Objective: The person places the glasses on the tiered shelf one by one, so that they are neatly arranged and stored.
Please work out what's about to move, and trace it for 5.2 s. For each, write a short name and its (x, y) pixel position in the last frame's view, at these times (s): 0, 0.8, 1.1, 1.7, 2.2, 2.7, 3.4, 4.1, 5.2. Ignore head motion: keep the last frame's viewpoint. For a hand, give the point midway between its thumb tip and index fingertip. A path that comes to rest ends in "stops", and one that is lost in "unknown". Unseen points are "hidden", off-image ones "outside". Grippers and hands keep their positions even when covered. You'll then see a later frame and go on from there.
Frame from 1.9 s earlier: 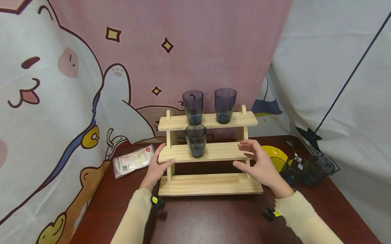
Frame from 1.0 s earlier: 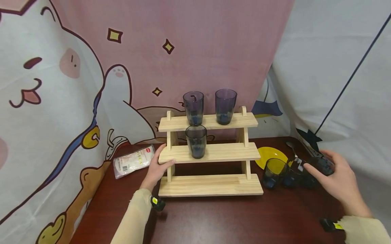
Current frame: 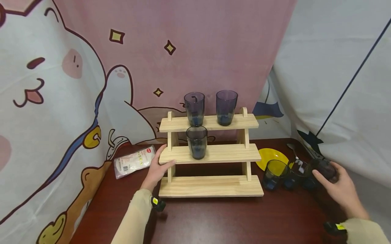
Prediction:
dark translucent glass: (319, 174) (320, 175) (323, 177) (331, 186) (332, 176) (298, 160) (251, 147) (232, 145) (228, 141)
right hand: (331, 166) (325, 169) (331, 170) (341, 175) (342, 164) (307, 147) (256, 137) (235, 134) (232, 130)

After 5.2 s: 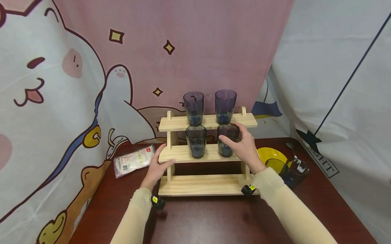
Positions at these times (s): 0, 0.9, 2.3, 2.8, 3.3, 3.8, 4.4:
right hand: (231, 129) (235, 130) (299, 157) (300, 163) (300, 165) (299, 166) (302, 170)

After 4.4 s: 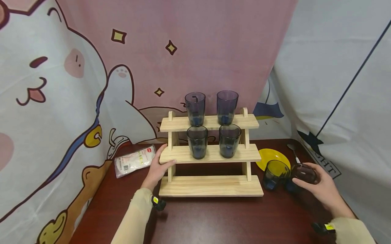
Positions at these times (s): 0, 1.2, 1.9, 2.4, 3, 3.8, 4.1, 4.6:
dark translucent glass: (301, 178) (304, 183) (261, 182) (233, 182) (212, 177) (205, 177) (203, 176) (201, 177)
right hand: (304, 172) (307, 174) (262, 176) (232, 175) (213, 171) (204, 171) (202, 171) (201, 171)

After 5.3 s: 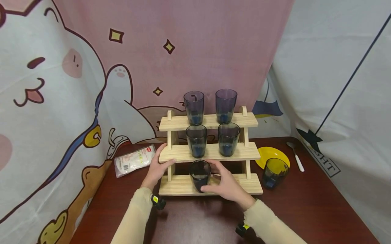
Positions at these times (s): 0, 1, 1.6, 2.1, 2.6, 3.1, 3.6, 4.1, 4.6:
right hand: (207, 174) (251, 172) (277, 164) (281, 164) (279, 166) (278, 166) (281, 167) (284, 166) (271, 163)

